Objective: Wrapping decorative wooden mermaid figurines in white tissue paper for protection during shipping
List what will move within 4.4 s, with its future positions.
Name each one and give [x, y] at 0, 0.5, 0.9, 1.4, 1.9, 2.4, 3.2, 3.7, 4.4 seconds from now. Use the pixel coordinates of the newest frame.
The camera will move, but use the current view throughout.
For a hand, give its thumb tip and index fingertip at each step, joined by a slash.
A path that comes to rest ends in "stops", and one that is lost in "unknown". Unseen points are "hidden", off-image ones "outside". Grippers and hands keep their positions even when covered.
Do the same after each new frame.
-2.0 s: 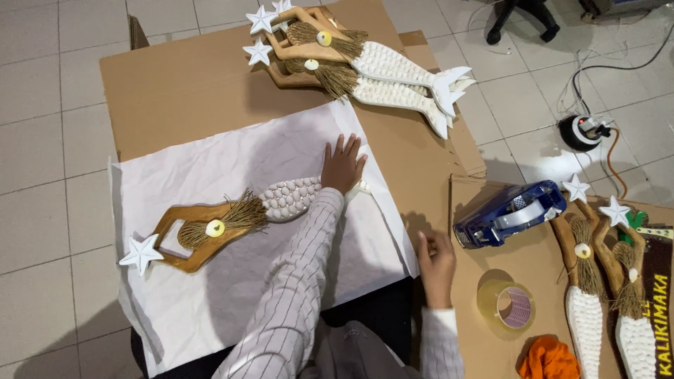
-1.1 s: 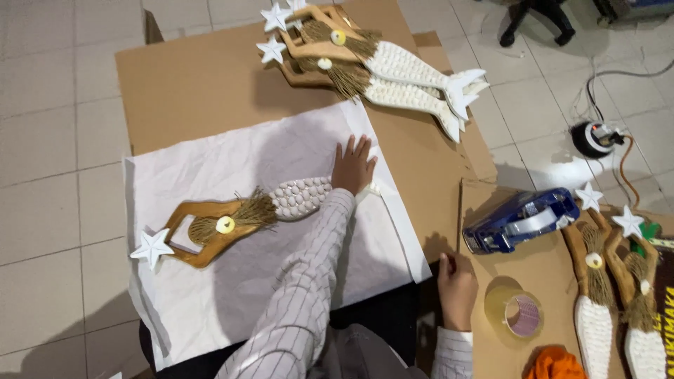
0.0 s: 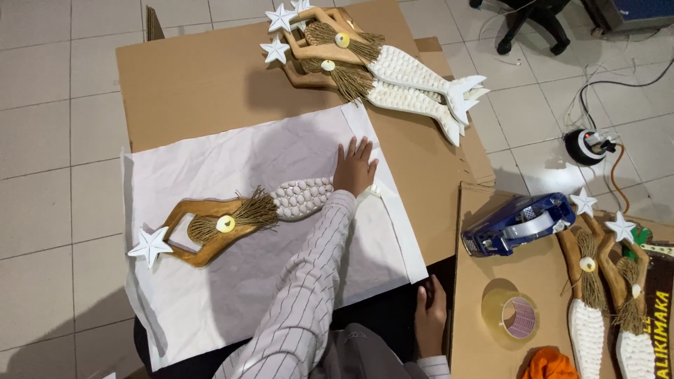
white tissue paper sheet: [272, 235] [273, 235] [277, 225] [269, 231] [266, 227] [272, 227] [272, 225] [272, 224] [277, 222]
left hand: [376, 160]/[371, 142] [379, 156]/[374, 140] [280, 201]/[284, 188] [126, 278]/[113, 258] [153, 282]/[143, 257] [97, 282]/[92, 260] [147, 264]/[136, 241] [163, 266]/[149, 240] [147, 240]/[141, 237]
right hand: [422, 289]/[434, 276] [426, 277]/[432, 276] [457, 268]/[439, 256] [391, 214]/[400, 182] [378, 216]/[386, 188] [404, 183]/[398, 163] [361, 192]/[368, 160] [371, 192]/[378, 164] [372, 195]/[376, 171]

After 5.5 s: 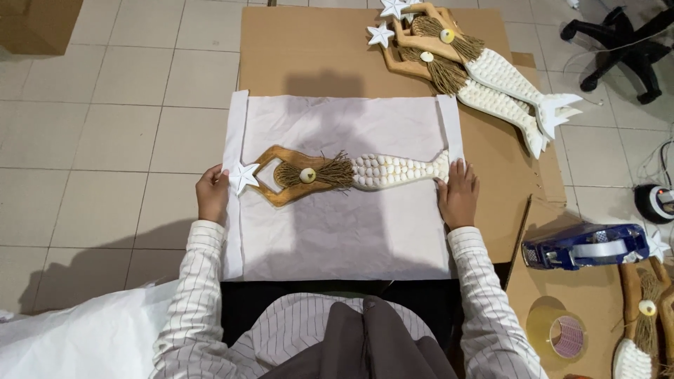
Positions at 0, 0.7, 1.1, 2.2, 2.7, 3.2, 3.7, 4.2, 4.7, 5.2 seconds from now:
white tissue paper sheet: [343, 187] [347, 186] [347, 187] [347, 187] [351, 196] [352, 195] [353, 173] [352, 174] [355, 183] [353, 202]
wooden mermaid figurine with white star: [348, 173] [348, 173] [348, 173] [349, 174] [351, 189] stops
left hand: [224, 171]/[222, 166] [215, 197]/[228, 179] [220, 208]/[232, 187] [228, 216]/[243, 200] [228, 229]/[242, 216] [230, 220]/[236, 211] [229, 208]/[227, 204] [223, 214]/[221, 214] [236, 194]/[240, 172] [212, 197]/[216, 190]
right hand: [439, 180]/[452, 162] [469, 198]/[465, 187] [473, 209]/[463, 192] [469, 217]/[459, 199] [473, 235]/[463, 215] [475, 229]/[468, 215] [475, 214]/[476, 206] [472, 215]/[479, 211] [466, 228]/[467, 215] [463, 238]/[461, 226]

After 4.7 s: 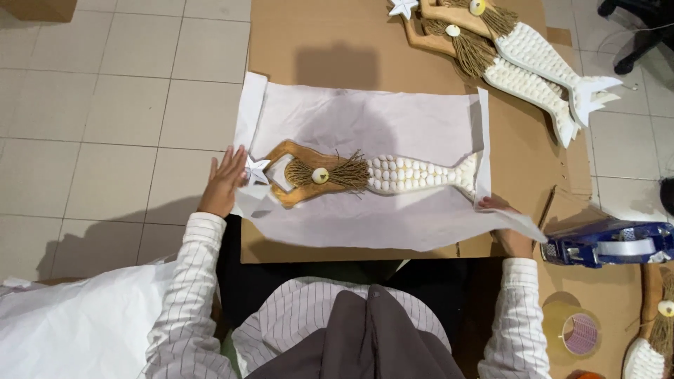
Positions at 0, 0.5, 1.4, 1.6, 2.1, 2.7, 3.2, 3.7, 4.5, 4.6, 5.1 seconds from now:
white tissue paper sheet: [366, 166] [363, 187] [363, 186] [362, 186] [363, 185] [361, 157] [361, 155] [358, 150] stops
left hand: [242, 173]/[247, 151] [218, 176]/[223, 168] [243, 166]/[232, 170] [235, 170]/[240, 169] [230, 202]/[241, 181] [230, 176]/[233, 189] [230, 173]/[225, 172] [227, 165]/[228, 165] [234, 148]/[229, 151] [234, 148]/[230, 150] [224, 151]/[221, 150]
right hand: [480, 217]/[483, 204] [477, 228]/[476, 215] [477, 227]/[479, 212] [478, 224]/[483, 205] [481, 219]/[482, 206] [493, 208]/[493, 197] [494, 181]/[497, 178] [487, 169]/[488, 170] [478, 150]/[485, 147] [476, 146]/[482, 143] [487, 141]/[485, 144]

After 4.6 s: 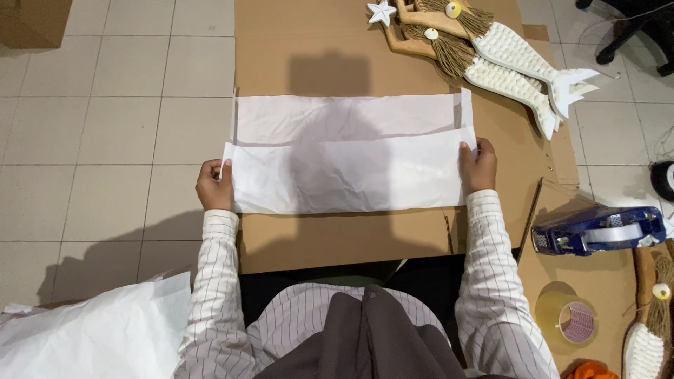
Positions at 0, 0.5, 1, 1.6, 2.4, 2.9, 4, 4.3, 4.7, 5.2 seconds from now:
left hand: [228, 162]/[224, 164] [218, 165]/[216, 164] [220, 164]/[218, 163] [222, 166]/[221, 170] [226, 150]/[223, 153] [234, 146]/[228, 147] [259, 169]/[258, 157] [271, 165]/[260, 151] [272, 166]/[261, 153] [259, 165]/[257, 152]
right hand: [465, 144]/[470, 141] [476, 138]/[474, 141] [477, 141]/[479, 143] [475, 141]/[479, 144] [475, 139]/[479, 142] [475, 139]/[479, 141] [474, 138]/[476, 139] [476, 136]/[477, 142] [378, 186]/[378, 162] [444, 156]/[449, 143]

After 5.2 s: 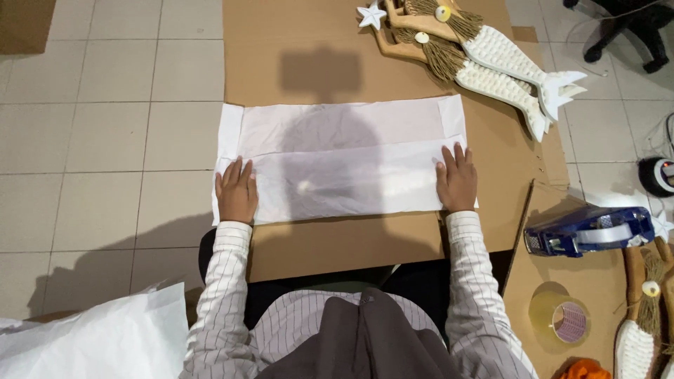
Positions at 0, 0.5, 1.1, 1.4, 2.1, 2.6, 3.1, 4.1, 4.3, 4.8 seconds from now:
white tissue paper sheet: [344, 161] [347, 177] [348, 181] [350, 190] [350, 205] [351, 206] [353, 206] [346, 203] [345, 204] [353, 203]
left hand: [253, 176]/[251, 162] [239, 197]/[245, 184] [236, 184]/[230, 167] [230, 181]/[225, 173] [210, 173]/[222, 180] [223, 201]/[216, 184] [225, 191]/[224, 184] [217, 194]/[204, 182] [258, 203]/[248, 183] [258, 213]/[244, 191]
right hand: [439, 163]/[443, 149] [453, 170]/[451, 164] [456, 161]/[462, 149] [467, 166]/[469, 157] [479, 164]/[469, 167] [468, 182]/[480, 172] [474, 179]/[479, 167] [472, 164]/[471, 160] [470, 169]/[464, 159] [340, 194]/[342, 174]

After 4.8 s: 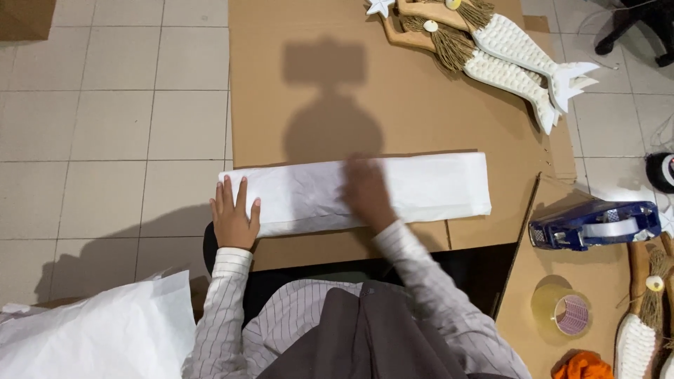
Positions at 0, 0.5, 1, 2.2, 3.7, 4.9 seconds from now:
left hand: [259, 201]/[245, 179] [259, 202]/[245, 180] [294, 176]/[275, 167] [234, 198]/[226, 200] [232, 183]/[217, 175] [290, 190]/[272, 167]
right hand: [342, 184]/[344, 164] [449, 171]/[453, 152] [456, 165]/[461, 146] [457, 164]/[461, 146] [457, 163]/[461, 146] [452, 183]/[461, 159]

